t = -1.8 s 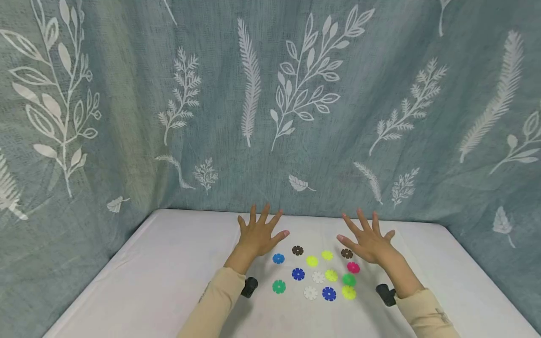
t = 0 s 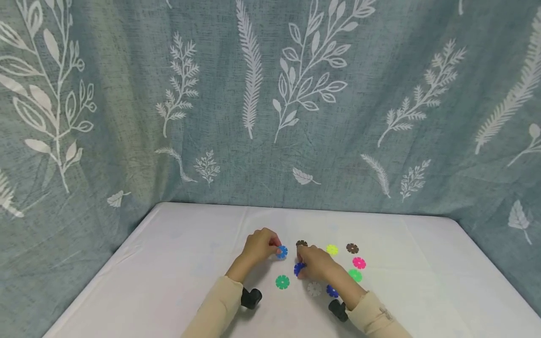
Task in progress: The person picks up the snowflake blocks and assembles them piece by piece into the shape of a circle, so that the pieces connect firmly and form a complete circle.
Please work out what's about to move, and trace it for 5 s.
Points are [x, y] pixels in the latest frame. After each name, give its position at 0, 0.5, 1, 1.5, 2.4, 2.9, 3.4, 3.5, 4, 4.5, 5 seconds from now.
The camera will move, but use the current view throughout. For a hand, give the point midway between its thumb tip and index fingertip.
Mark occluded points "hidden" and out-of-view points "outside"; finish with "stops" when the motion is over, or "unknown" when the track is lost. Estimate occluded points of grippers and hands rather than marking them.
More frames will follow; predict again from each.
light blue snowflake block: [281, 252] [289, 246] [293, 248] [294, 252] hidden hidden hidden hidden hidden hidden hidden
dark blue snowflake block: [300, 269] [303, 244] [302, 247] [300, 252] [268, 251] [269, 248] [278, 247] [279, 247] [283, 250] [282, 251] [277, 256]
teal green snowflake block: [282, 282] [282, 282] [282, 282] [282, 282] [282, 281] [284, 274] [289, 247] [290, 246] [291, 247] [291, 249] [288, 251]
right hand: [287, 264] [292, 238] [292, 242] [289, 245] [274, 277] [272, 268] [280, 246] [281, 245] [284, 245] [284, 246] [300, 268]

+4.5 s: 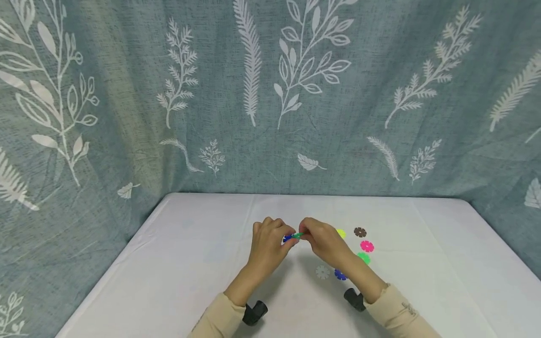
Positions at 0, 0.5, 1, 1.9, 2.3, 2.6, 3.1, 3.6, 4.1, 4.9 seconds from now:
light blue snowflake block: hidden hidden [282, 259] hidden hidden hidden hidden [284, 279] [285, 280] [292, 277]
teal green snowflake block: [297, 236] [294, 238] [293, 238] [299, 243] [302, 246] [302, 245] [296, 250] [290, 255] [290, 255] [295, 250]
white snowflake block: [322, 272] [322, 272] [320, 271] [310, 243] [312, 245] [310, 246] [304, 247] [290, 251] [294, 248] [300, 243]
yellow snowflake block: [323, 241] [323, 241] [323, 241] [323, 241] [323, 241] [323, 241] [323, 241] [323, 241] [322, 243] [310, 240]
left hand: [286, 236] [283, 239] [281, 239] [287, 242] [289, 244] [289, 245] [294, 244] [287, 249] [287, 249] [292, 243]
right hand: [289, 233] [306, 254] [308, 266] [298, 235] [298, 237] [296, 236] [291, 235] [307, 231] [310, 239] [300, 238]

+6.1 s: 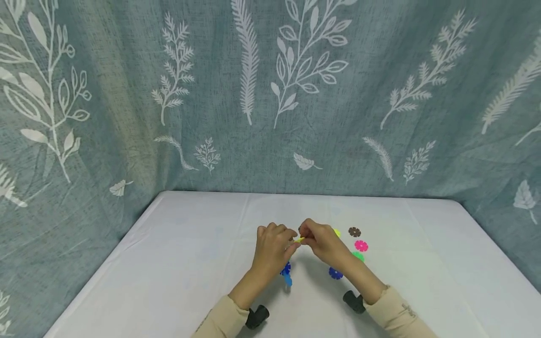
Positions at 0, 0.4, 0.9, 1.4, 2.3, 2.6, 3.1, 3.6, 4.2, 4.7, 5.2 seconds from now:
light blue snowflake block: [288, 281] [287, 280] [287, 283] [285, 278] [288, 278] [289, 281] [285, 284] [294, 287] [296, 292] stops
dark blue snowflake block: [286, 269] [283, 270] [282, 271] [280, 268] [284, 267] [285, 271] [286, 274] [288, 277] [289, 281] stops
teal green snowflake block: hidden hidden hidden hidden [286, 258] hidden hidden hidden hidden [292, 271] [290, 273]
yellow snowflake block: [298, 239] [297, 239] [295, 241] [290, 237] [295, 236] [296, 238] [298, 241] [295, 246] stops
brown snowflake block: [303, 229] [303, 229] [303, 229] [303, 225] [302, 232] [303, 234] [304, 238] [302, 240] stops
white snowflake block: [325, 256] [325, 256] [325, 256] [325, 256] [325, 256] [325, 256] [325, 256] [325, 256] [325, 255] [319, 240] [313, 237]
right hand: [289, 236] [299, 225] [293, 228] [293, 221] [293, 227] [293, 229] [294, 234] [292, 231] [313, 252] [305, 236] [302, 235]

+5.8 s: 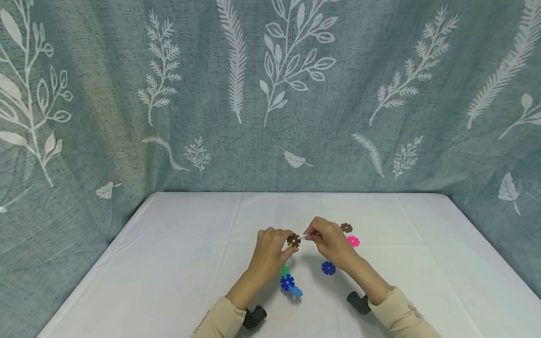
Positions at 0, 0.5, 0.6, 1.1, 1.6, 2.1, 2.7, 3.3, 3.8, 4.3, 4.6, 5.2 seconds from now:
light blue snowflake block: [296, 292] [300, 296] [298, 295] [293, 296] [294, 295] [297, 297] [296, 297] [294, 300] [294, 301] [312, 307] [313, 305] [320, 305]
dark blue snowflake block: [287, 283] [291, 287] [290, 287] [285, 287] [285, 286] [288, 289] [288, 290] [285, 292] [285, 294] [300, 303] [301, 303] [308, 304]
teal green snowflake block: [285, 271] [287, 276] [287, 275] [284, 276] [283, 275] [285, 278] [285, 278] [281, 283] [282, 284] [292, 295] [293, 294] [298, 295]
white snowflake block: [287, 263] [290, 266] [290, 265] [289, 266] [288, 267] [287, 269] hidden hidden hidden [286, 285] [286, 284] [290, 287]
brown snowflake block: [293, 240] [293, 244] [292, 244] hidden hidden hidden hidden hidden hidden hidden hidden [294, 266]
dark blue snowflake block: [328, 268] [328, 268] [328, 268] [328, 268] [328, 267] [314, 243] [309, 238] [305, 239] [305, 242] stops
yellow snowflake block: [330, 251] [330, 251] [330, 251] [330, 251] [330, 251] [330, 251] [330, 251] hidden hidden [332, 249] [329, 246] [311, 242]
right hand: [295, 234] [292, 237] [291, 237] [296, 237] [317, 266] [304, 238] [299, 233] [294, 234] [296, 230] [317, 246] [314, 244] [302, 238]

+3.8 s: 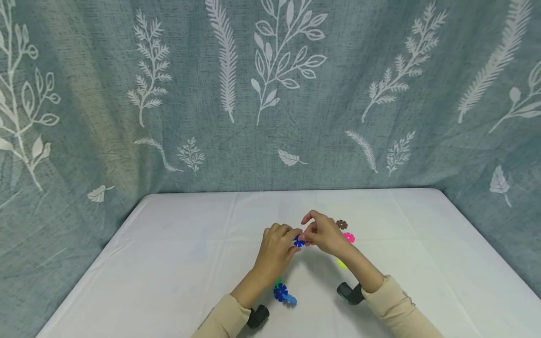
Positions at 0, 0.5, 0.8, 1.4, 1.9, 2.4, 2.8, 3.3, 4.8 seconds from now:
light blue snowflake block: [290, 300] [308, 304] [309, 303] [316, 303] [319, 302] [323, 298] [324, 297] [324, 297] [325, 302]
dark blue snowflake block: [281, 292] [296, 301] [297, 301] [304, 302] [307, 302] [311, 301] [312, 300] [312, 302] [313, 306]
teal green snowflake block: [277, 283] [288, 293] [289, 292] [294, 293] [297, 294] [300, 294] [301, 295] [300, 296] [302, 301]
white snowflake block: hidden [282, 283] [282, 282] [286, 285] [288, 288] [291, 290] [291, 291] [291, 293] [291, 297]
yellow snowflake block: hidden [282, 275] [282, 274] [287, 274] [288, 276] [289, 277] [289, 279] [288, 281] [288, 284]
yellow snowflake block: hidden [327, 246] [324, 244] [306, 240] [303, 240] [304, 239] [301, 240] [299, 241] [299, 244]
yellow snowflake block: [342, 263] [342, 263] [342, 263] [342, 263] [342, 263] [342, 263] [342, 263] [344, 259] [306, 242]
right hand: [291, 228] [313, 244] [309, 241] [296, 236] [293, 238] [296, 234] [329, 254] [330, 257] [296, 234]

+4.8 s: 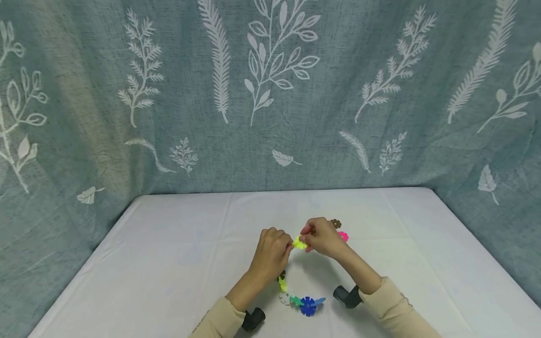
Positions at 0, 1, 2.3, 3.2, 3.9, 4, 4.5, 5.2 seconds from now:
light blue snowflake block: [320, 301] [321, 306] [323, 306] [331, 306] [330, 296] stops
dark blue snowflake block: [308, 306] [309, 314] [311, 315] [321, 315] [322, 308] stops
teal green snowflake block: [296, 301] [296, 310] [298, 311] [308, 315] [310, 310] stops
white snowflake block: [286, 298] [286, 308] [287, 309] [297, 315] stops
yellow snowflake block: [282, 284] [281, 295] [282, 296] [289, 303] stops
brown snowflake block: [281, 275] [277, 283] [277, 285] [282, 294] stops
yellow snowflake block: [300, 242] [295, 246] [295, 248] [292, 251] hidden hidden hidden hidden
green snowflake block: hidden [339, 248] [306, 248] [301, 249] [298, 249] stops
pink snowflake block: [342, 236] [342, 236] [342, 236] [342, 236] [342, 236] [342, 237] [335, 237] [307, 243]
right hand: [290, 234] [324, 239] [296, 247] [291, 242] [329, 228] [331, 231] [322, 233] [297, 237]

